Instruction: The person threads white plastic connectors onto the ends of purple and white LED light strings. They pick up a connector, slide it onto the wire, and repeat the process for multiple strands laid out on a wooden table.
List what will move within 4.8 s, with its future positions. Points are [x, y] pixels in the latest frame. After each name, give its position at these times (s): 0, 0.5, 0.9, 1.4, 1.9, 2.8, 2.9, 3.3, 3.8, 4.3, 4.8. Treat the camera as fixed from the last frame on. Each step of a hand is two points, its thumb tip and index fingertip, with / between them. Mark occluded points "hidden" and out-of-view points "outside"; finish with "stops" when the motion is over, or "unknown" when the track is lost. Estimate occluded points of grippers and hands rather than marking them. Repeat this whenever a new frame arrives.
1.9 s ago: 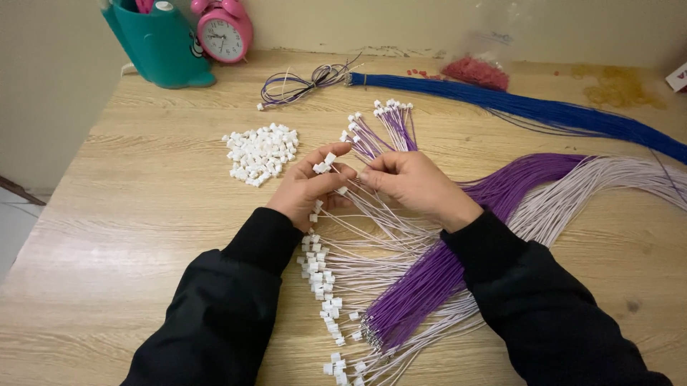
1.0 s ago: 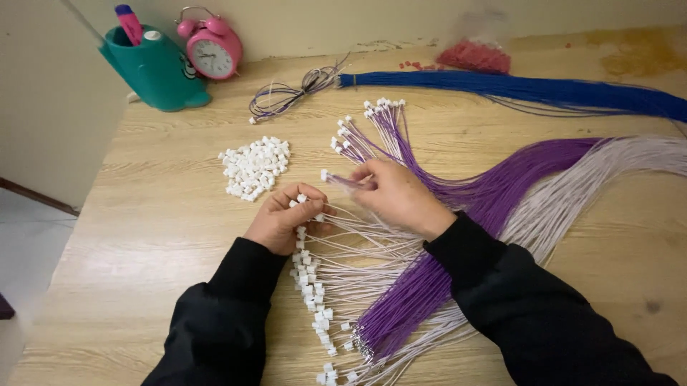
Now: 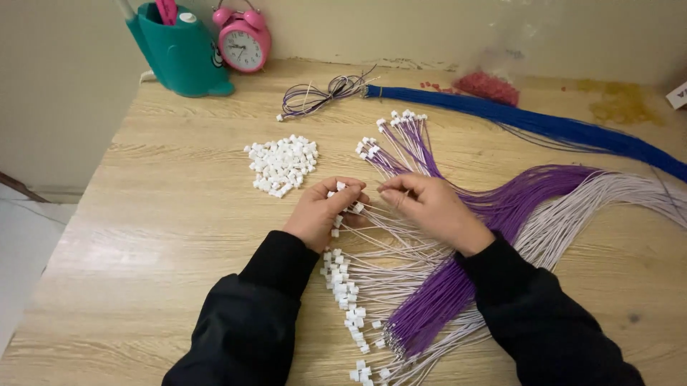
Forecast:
purple and white wire pair with connector: [341, 187] [344, 180] [352, 180] [357, 183] stops
right hand: [385, 197]/[379, 190] [381, 198]/[377, 191] [382, 177]/[375, 179] [369, 189]/[364, 189] [375, 187]/[369, 187] [375, 195]/[374, 194] stops

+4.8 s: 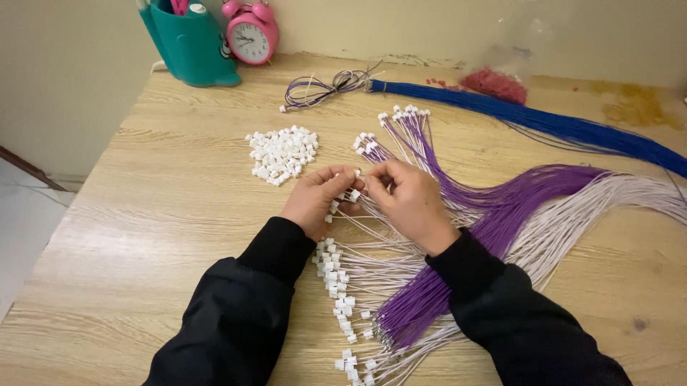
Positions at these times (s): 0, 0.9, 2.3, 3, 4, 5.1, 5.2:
small bunch of purple wires: hidden hidden [397, 201] [376, 183] [371, 182] [380, 174] [380, 172]
purple and white wire pair with connector: [359, 174] [400, 140] hidden hidden hidden hidden hidden
right hand: [367, 179]/[369, 182] [403, 154]/[407, 163] [403, 206]/[395, 207] [381, 188]/[376, 190] [368, 184]/[362, 185] [371, 181]/[372, 177] [373, 179]/[374, 177]

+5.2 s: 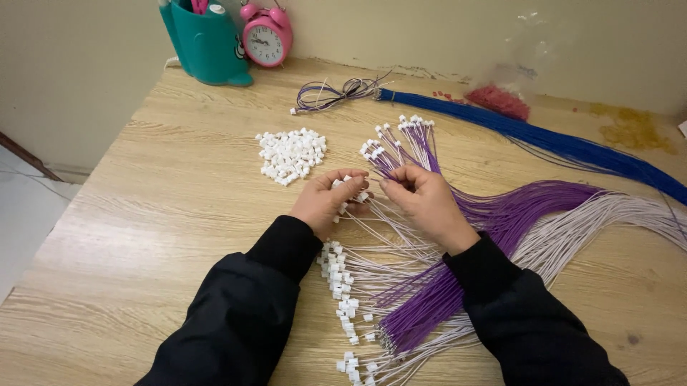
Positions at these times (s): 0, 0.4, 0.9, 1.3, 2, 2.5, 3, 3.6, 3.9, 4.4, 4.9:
small bunch of purple wires: [391, 180] [393, 180] [395, 180] [394, 182] [393, 182] [393, 184] [393, 187] [401, 170] [401, 172] [398, 177] [386, 192]
purple and white wire pair with connector: hidden [348, 176] [358, 174] [359, 175] [362, 179] [363, 179] [367, 183] [373, 163] [376, 163] hidden hidden
right hand: [384, 187]/[384, 184] [384, 187]/[384, 184] [383, 184]/[382, 183] [381, 185]/[381, 183] [381, 188]/[382, 184] [378, 188]/[383, 185] [377, 190]/[381, 189] [390, 174]/[391, 174] [393, 173]/[391, 171] [386, 180]/[380, 178] [365, 204]/[374, 195]

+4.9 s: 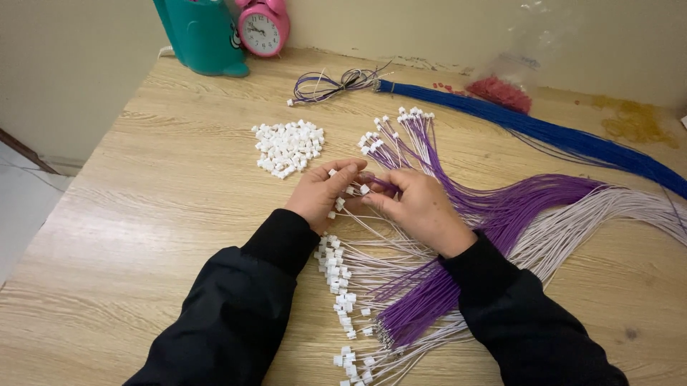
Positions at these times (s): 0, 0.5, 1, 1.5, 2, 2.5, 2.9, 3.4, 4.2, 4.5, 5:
small bunch of purple wires: [385, 186] [391, 181] [388, 194] [384, 198] [388, 202] [387, 198] [390, 195] [388, 195] [386, 208] [386, 212] [390, 173]
left hand: [357, 166]/[363, 161] [357, 165]/[363, 163] [356, 166]/[363, 165] [355, 165]/[362, 165] [353, 165]/[360, 164] [357, 179]/[361, 162] [360, 175]/[363, 163] [357, 170]/[358, 159] [356, 171]/[358, 160] [356, 170]/[359, 159] [362, 172]/[363, 161]
right hand: [363, 198]/[372, 189] [379, 188]/[376, 187] [375, 206]/[377, 201] [374, 214]/[377, 206] [381, 218]/[375, 211] [381, 210]/[376, 209] [385, 208]/[381, 205] [383, 213]/[381, 203] [392, 223]/[373, 220] [393, 226]/[370, 223] [385, 178]/[383, 192]

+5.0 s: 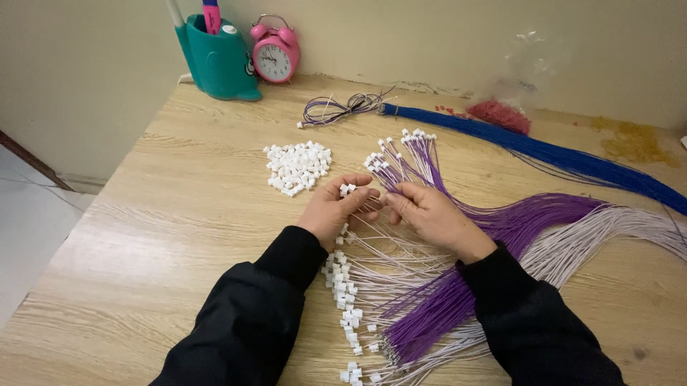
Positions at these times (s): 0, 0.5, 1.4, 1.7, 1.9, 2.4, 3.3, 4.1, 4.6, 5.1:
small bunch of purple wires: [394, 191] [388, 196] [396, 191] [396, 193] [397, 191] [398, 191] [397, 192] [391, 198] [401, 191] [408, 187]
left hand: [367, 190]/[368, 180] [372, 191]/[372, 189] [373, 194]/[373, 191] [374, 196]/[373, 194] [372, 195]/[371, 193] [367, 192]/[369, 187] [376, 192]/[374, 192] [360, 176]/[368, 179] [356, 176]/[366, 182] [352, 174]/[363, 179]
right hand: [389, 196]/[387, 210] [385, 203]/[382, 215] [394, 194]/[392, 192] [389, 198]/[390, 196] [390, 192]/[388, 193] [389, 198]/[390, 195] [388, 198]/[390, 193] [380, 208]/[382, 203] [388, 200]/[391, 195] [392, 191]/[397, 187]

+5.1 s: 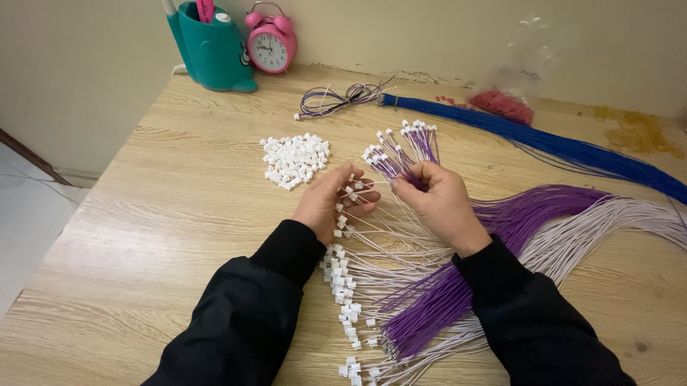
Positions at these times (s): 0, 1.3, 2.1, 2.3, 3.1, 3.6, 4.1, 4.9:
small bunch of purple wires: [408, 180] [406, 181] [400, 187] [400, 188] [398, 191] [398, 189] [397, 182] [394, 183]
left hand: [351, 167]/[362, 172] [360, 174]/[363, 179] [363, 178]/[368, 183] [364, 179]/[367, 183] [366, 182]/[369, 186] [366, 180]/[368, 184] [366, 177]/[370, 173] [369, 177]/[370, 178]
right hand: [393, 184]/[397, 180] [393, 186]/[394, 183] [386, 192]/[391, 191] [387, 193]/[393, 193] [383, 194]/[387, 195] [383, 190]/[386, 191] [388, 187]/[386, 183] [384, 188]/[383, 180]

